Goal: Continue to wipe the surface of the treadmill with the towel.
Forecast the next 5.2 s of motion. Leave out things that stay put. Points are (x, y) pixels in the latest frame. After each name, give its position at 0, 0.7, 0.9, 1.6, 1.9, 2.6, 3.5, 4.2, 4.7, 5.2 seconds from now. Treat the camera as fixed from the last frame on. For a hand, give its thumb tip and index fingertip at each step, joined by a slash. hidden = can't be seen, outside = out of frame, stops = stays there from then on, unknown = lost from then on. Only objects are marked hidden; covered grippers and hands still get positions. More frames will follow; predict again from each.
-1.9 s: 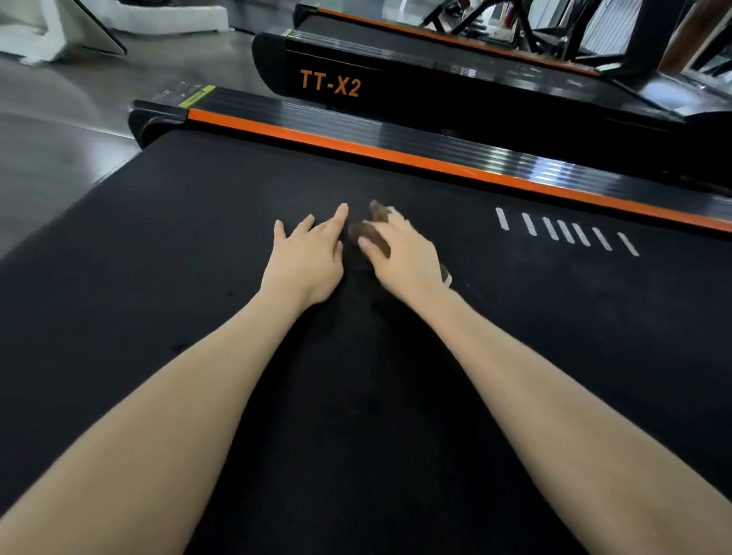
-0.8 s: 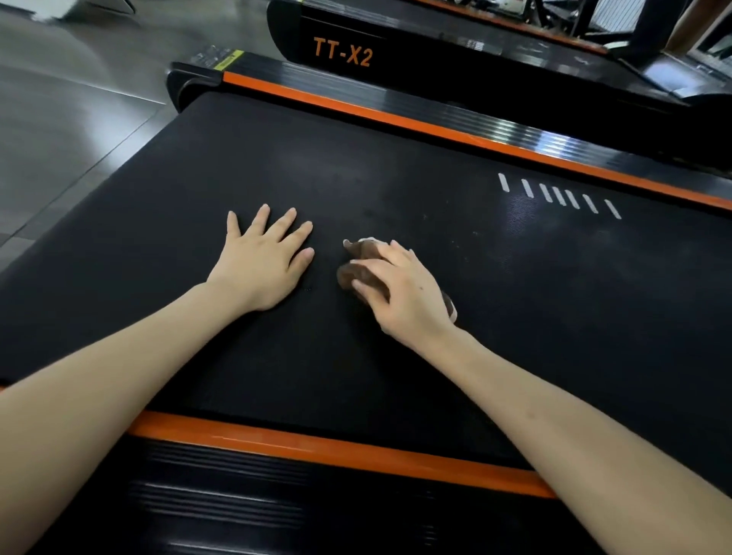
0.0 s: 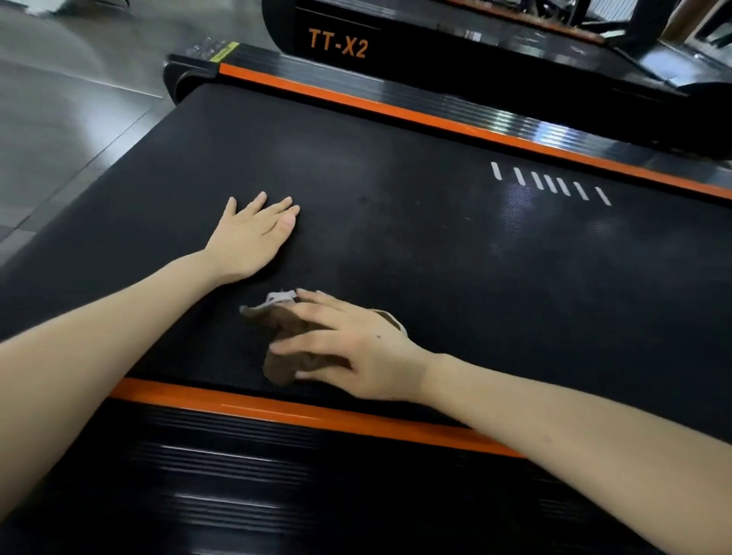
brown towel with white trim: (295, 341) (295, 242) (395, 172) (354, 159) (348, 224) (372, 133) (444, 255) (337, 231) (246, 306) (268, 201)
left hand: (288, 215)/(295, 203) (266, 156)/(272, 162) (289, 187)/(287, 166) (288, 184)/(288, 165) (292, 180)/(294, 160) (304, 164)/(305, 140) (294, 185)/(290, 166) (223, 224)/(232, 205) (163, 202)/(169, 175) (189, 182)/(194, 164)
right hand: (302, 365)/(281, 341) (292, 259)/(286, 247) (385, 172)/(388, 167) (346, 159)/(349, 154) (339, 239)/(329, 224) (356, 121)/(367, 121) (433, 264)/(428, 249) (329, 232)/(322, 223) (242, 334)/(228, 323) (255, 203)/(256, 199)

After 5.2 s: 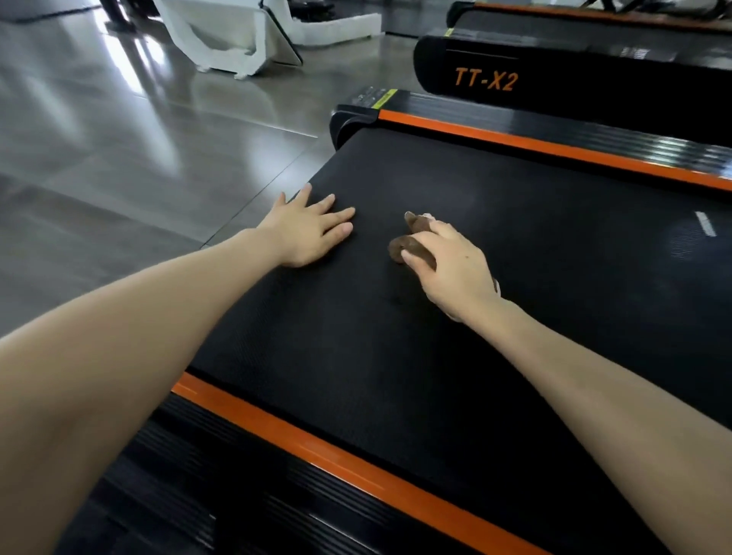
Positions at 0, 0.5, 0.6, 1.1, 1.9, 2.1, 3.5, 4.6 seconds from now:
brown towel with white trim: (417, 246) (412, 241) (409, 242) (428, 195) (503, 156) (474, 155) (393, 221) (277, 244)
left hand: (347, 223)/(350, 205) (357, 210)/(366, 194) (363, 216)/(370, 199) (353, 198)/(368, 186) (374, 184)/(390, 166) (368, 180)/(393, 167) (321, 215)/(337, 197) (279, 207)/(292, 200)
right hand: (405, 248)/(405, 242) (398, 246)/(396, 240) (395, 247)/(394, 238) (417, 197)/(424, 192) (496, 150)/(508, 161) (465, 147)/(479, 154) (376, 223)/(386, 216) (266, 254)/(271, 244)

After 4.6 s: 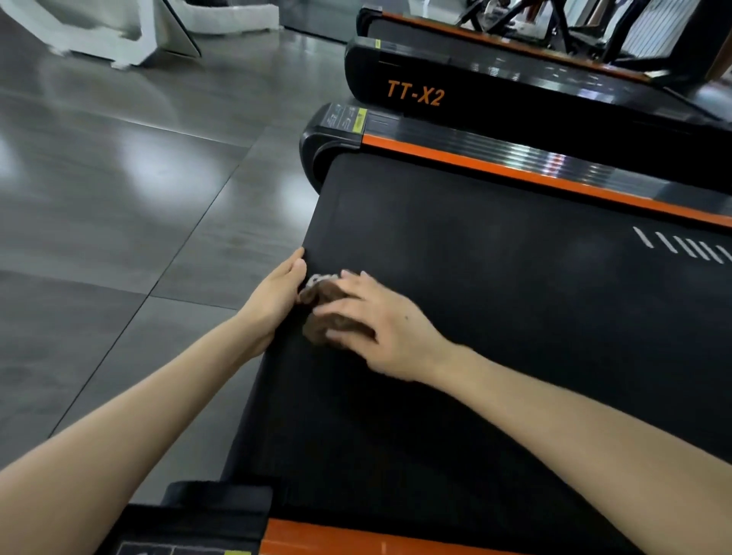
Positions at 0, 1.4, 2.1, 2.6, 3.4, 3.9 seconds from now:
brown towel with white trim: (332, 312) (350, 170) (351, 226) (357, 228) (336, 275) (297, 299)
left hand: (304, 260)/(307, 247) (322, 224)/(310, 210) (304, 200)/(324, 217) (303, 203)/(325, 225) (258, 235)/(304, 273) (231, 221)/(277, 257)
right hand: (328, 329)/(318, 311) (344, 167)/(348, 158) (324, 211)/(328, 218) (331, 218)/(328, 215) (313, 283)/(315, 273) (267, 314)/(272, 311)

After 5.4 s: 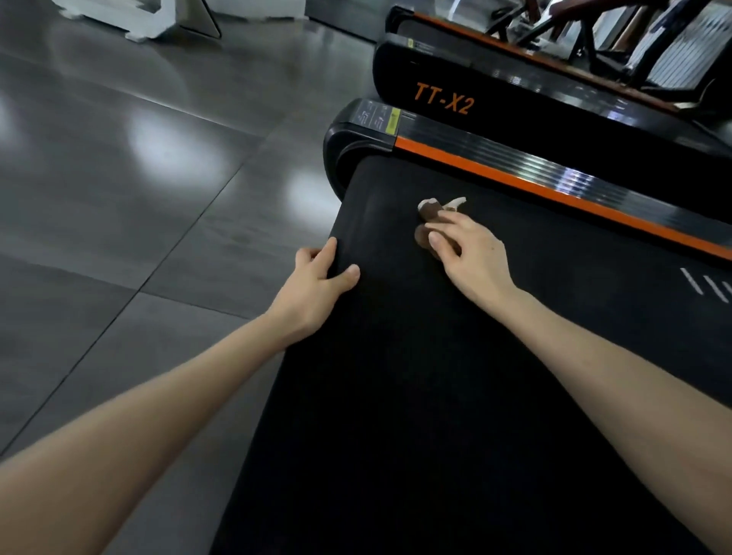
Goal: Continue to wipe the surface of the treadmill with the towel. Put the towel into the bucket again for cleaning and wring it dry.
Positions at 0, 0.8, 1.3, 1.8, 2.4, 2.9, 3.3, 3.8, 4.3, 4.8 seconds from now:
brown towel with white trim: (439, 231) outside (493, 309) (352, 404) hidden hidden hidden outside outside outside
left hand: (357, 259)/(332, 232) (442, 351)/(443, 309) (450, 349)/(443, 306) (226, 441)/(245, 389) unknown
right hand: (432, 235)/(424, 227) outside/(660, 548) (481, 309)/(471, 295) (334, 428)/(324, 393) unknown

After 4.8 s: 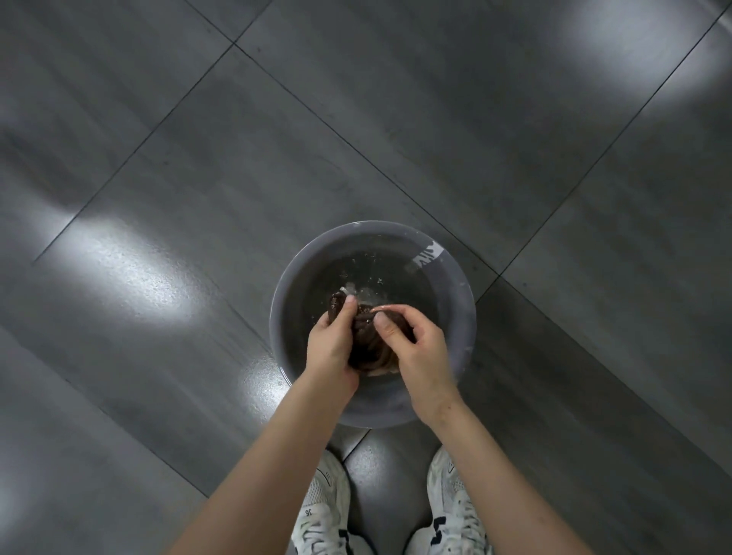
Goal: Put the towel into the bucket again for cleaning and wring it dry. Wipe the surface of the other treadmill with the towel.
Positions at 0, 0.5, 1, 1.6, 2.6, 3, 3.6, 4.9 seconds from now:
brown towel with white trim: (369, 338) (372, 329) (374, 333) (381, 342) (437, 369) hidden hidden outside
left hand: (359, 295)/(368, 303) (366, 307)/(374, 294) (357, 292)/(382, 313) (373, 332)/(383, 339) (390, 339)/(370, 291) unknown
right hand: (374, 312)/(368, 311) (393, 300)/(378, 323) (394, 309)/(374, 327) (395, 322)/(382, 350) (430, 360)/(433, 358) unknown

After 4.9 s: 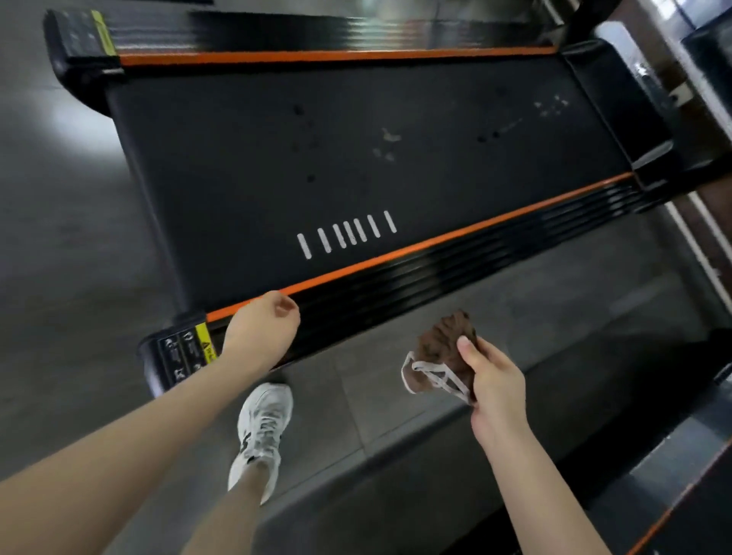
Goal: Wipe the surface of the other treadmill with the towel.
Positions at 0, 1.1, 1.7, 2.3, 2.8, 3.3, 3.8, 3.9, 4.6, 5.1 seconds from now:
brown towel with white trim: (441, 357) (505, 193) (507, 192) (505, 193) (535, 178) (582, 166) (571, 168) (574, 164) (585, 115) (582, 115)
left hand: (293, 304)/(298, 306) (452, 206)/(439, 196) (459, 184)/(445, 178) (460, 175)/(448, 167) (495, 170)/(483, 160) (541, 154)/(534, 142) (547, 153)/(541, 140) (549, 152)/(542, 139) (555, 128)/(549, 115) (556, 129)/(549, 116)
right hand: (459, 340)/(462, 331) (502, 198)/(500, 191) (503, 198)/(499, 191) (500, 200)/(497, 189) (546, 173)/(535, 165) (586, 161)/(581, 152) (567, 171)/(563, 159) (573, 166)/(569, 155) (584, 116)/(583, 108) (583, 117)/(581, 108)

